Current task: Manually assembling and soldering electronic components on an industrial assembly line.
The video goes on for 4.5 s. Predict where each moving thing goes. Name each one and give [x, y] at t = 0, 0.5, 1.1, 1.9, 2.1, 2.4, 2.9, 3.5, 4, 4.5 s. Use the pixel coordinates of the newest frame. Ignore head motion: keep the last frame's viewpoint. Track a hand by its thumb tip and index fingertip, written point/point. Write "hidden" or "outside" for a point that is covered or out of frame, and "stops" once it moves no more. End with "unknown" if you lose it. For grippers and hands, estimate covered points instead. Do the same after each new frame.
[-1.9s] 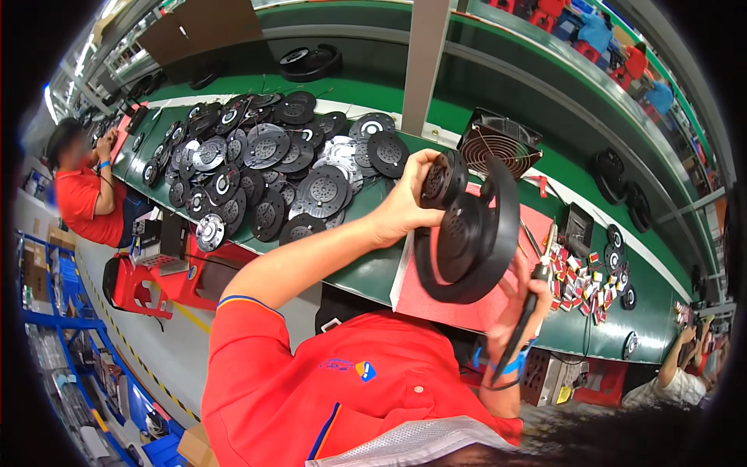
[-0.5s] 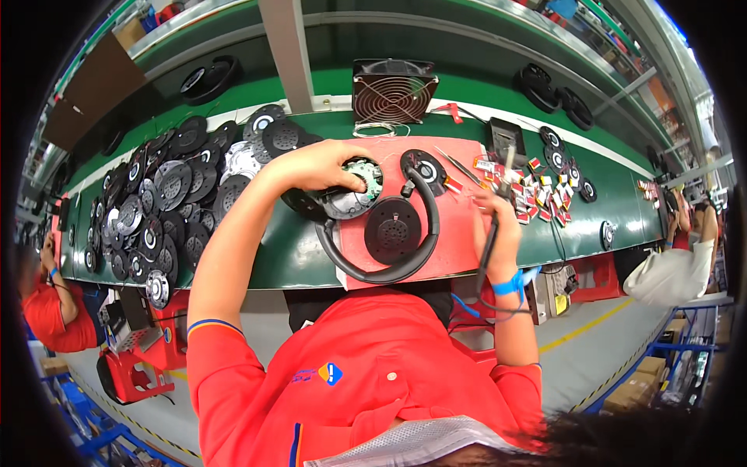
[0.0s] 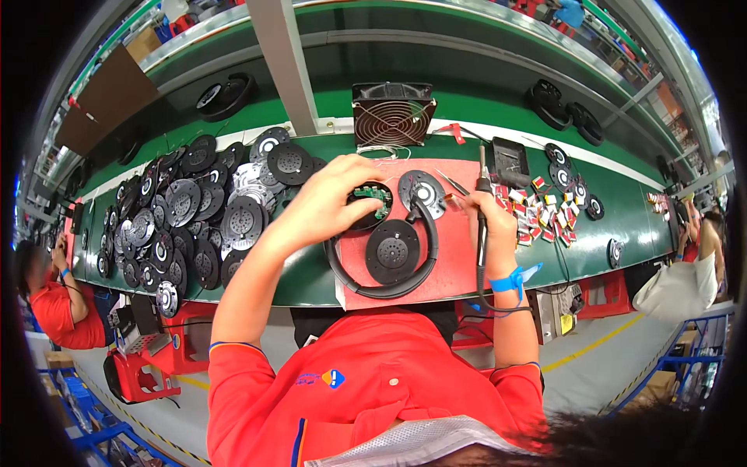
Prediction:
soldering iron: [483, 204] [419, 185] [431, 175] [453, 216] [451, 227] [445, 226] [443, 225] [456, 224] [455, 226] [448, 227]
left hand: [378, 209]/[384, 182] [371, 189]/[376, 183] [382, 192]/[383, 189] [372, 211]/[371, 212] stops
right hand: [467, 206]/[468, 203] [389, 189]/[396, 176] [398, 191]/[412, 173] [446, 222]/[433, 205] [425, 207]/[418, 218] [411, 206]/[410, 218] [407, 205]/[408, 217] [431, 200]/[425, 214] [422, 203]/[420, 218] [413, 203]/[411, 219]

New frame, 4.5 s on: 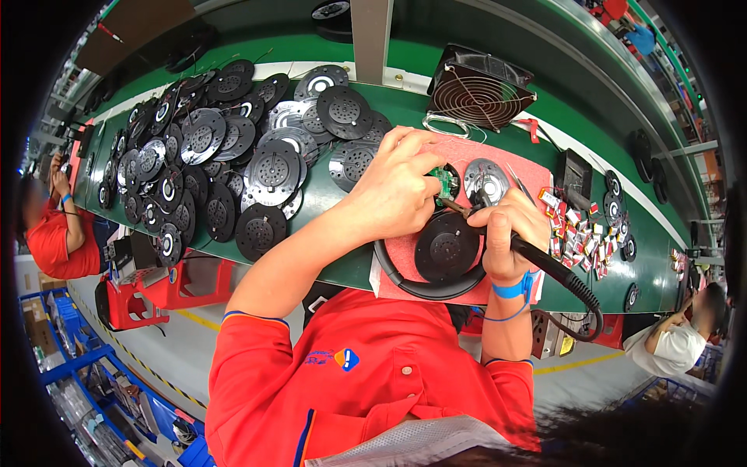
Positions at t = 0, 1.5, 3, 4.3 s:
black headphones: [434, 236] [434, 236] [633, 97] [616, 126]
black headphones: [187, 55] [187, 55] [187, 55] [249, 2]
soldering iron: [519, 245] [520, 245] [653, 182] [545, 244]
left hand: [425, 196]/[428, 191] [424, 195]/[422, 198] [203, 101]/[203, 95] [184, 77]/[187, 56]
right hand: [493, 209]/[478, 219] [489, 207]/[477, 217] [628, 155]/[652, 154] [528, 243]/[537, 235]

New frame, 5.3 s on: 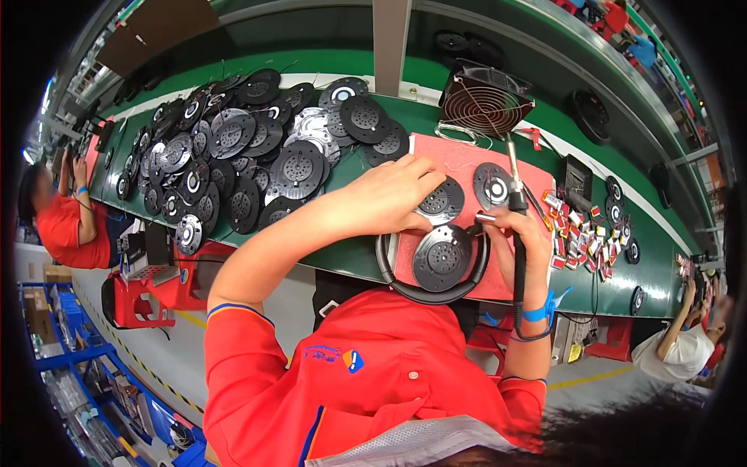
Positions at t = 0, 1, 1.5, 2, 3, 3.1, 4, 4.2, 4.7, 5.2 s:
black headphones: [434, 243] [375, 175] [443, 202] [451, 229] stops
soldering iron: [518, 224] [551, 245] [554, 246] [565, 265] [514, 183] [513, 184] [545, 208] [535, 250] [520, 249] [519, 249]
small battery with wires: [484, 217] [535, 223] [540, 220] [551, 229] [438, 168] [437, 171] [426, 190] stops
left hand: [427, 222]/[442, 177] [371, 178]/[385, 131] [413, 207]/[417, 135] [432, 213]/[428, 160] [454, 182]/[447, 180] [456, 180]/[451, 181] [434, 198]/[432, 195] stops
right hand: [488, 228]/[497, 219] [538, 231]/[545, 225] [541, 228]/[547, 222] [547, 234]/[561, 231] [472, 184]/[491, 165] [470, 185]/[490, 165] [546, 228]/[531, 187] [528, 236]/[505, 230] [499, 219]/[488, 230] unknown

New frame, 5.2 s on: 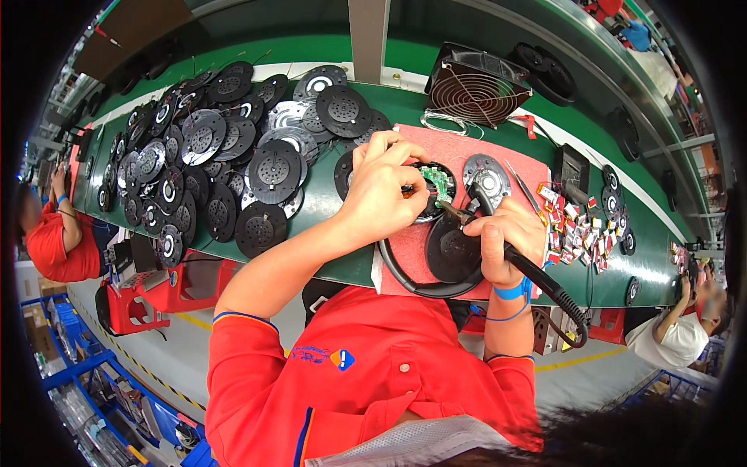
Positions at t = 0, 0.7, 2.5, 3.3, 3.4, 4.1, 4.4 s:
black headphones: [438, 233] [439, 233] [444, 234] [436, 232] [419, 237] [398, 50] [391, 15]
soldering iron: [513, 255] [511, 255] [529, 256] [603, 280] [604, 277] [575, 242] [501, 226]
small battery with wires: [407, 189] [409, 189] [412, 190] [384, 189] [361, 184] hidden hidden
left hand: [419, 193]/[417, 192] [421, 193]/[418, 192] [423, 195]/[420, 192] [364, 272]/[379, 258] [328, 271]/[343, 254] [286, 12]/[288, 2] [306, 29]/[315, 17]

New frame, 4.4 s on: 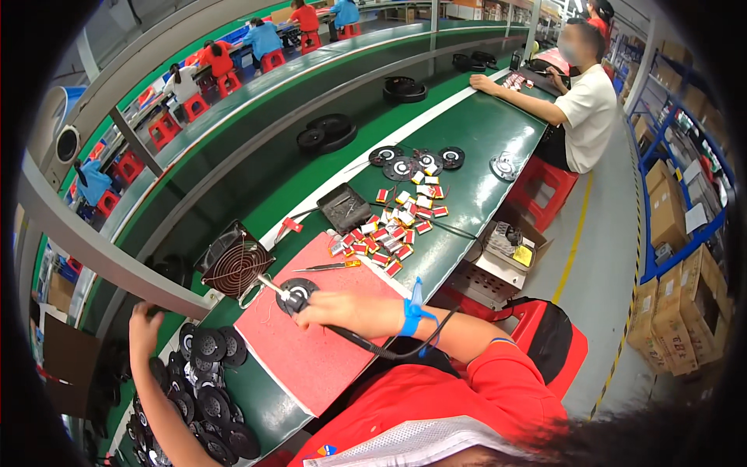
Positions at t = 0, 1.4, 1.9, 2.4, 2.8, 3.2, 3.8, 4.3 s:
black headphones: hidden [123, 351] [123, 351] [100, 359] [255, 397] [307, 372] [269, 392] [283, 397]
soldering iron: [317, 315] [302, 335] [286, 352] [278, 351] [369, 285] [371, 260] [329, 314] [293, 341]
left hand: [155, 316]/[152, 305] [148, 354]/[146, 357] [127, 367]/[123, 357] [83, 372]/[74, 362] [216, 411]/[201, 397] [266, 355]/[251, 347] [212, 376]/[204, 358] [264, 370]/[268, 366]
right hand: [323, 326]/[302, 324] [306, 347]/[295, 349] [292, 364]/[279, 363] [290, 362]/[282, 360] [369, 293]/[361, 298] [366, 267]/[360, 268] [328, 328]/[315, 326] [299, 360]/[279, 353]

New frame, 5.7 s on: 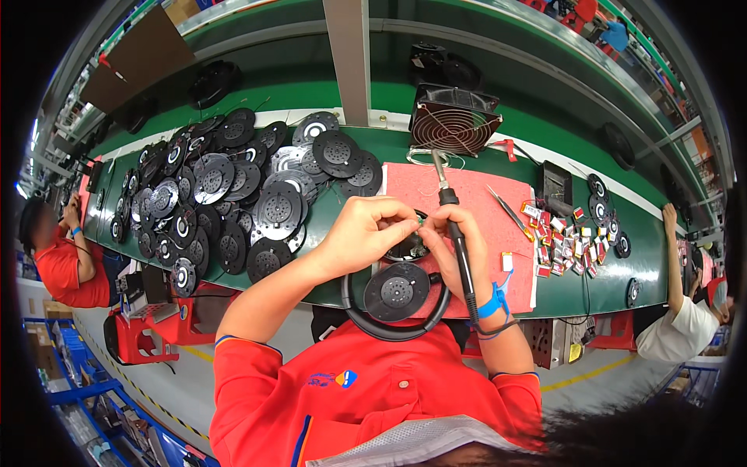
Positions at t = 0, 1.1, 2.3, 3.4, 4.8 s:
black headphones: [397, 280] [390, 271] [375, 275] [381, 276] [392, 273]
soldering iron: [454, 228] [444, 201] [444, 210] [451, 224] [471, 265]
metal tweezers: [511, 214] [511, 214] [407, 195] [414, 211] [482, 197]
left hand: [413, 226]/[415, 224] [398, 200]/[401, 206] [378, 188]/[382, 189] [392, 195]/[393, 201] [400, 221]/[399, 220]
right hand: [421, 234]/[434, 214] [409, 204]/[420, 189] [429, 213]/[426, 207] [436, 223]/[434, 221] [449, 244]/[446, 249]

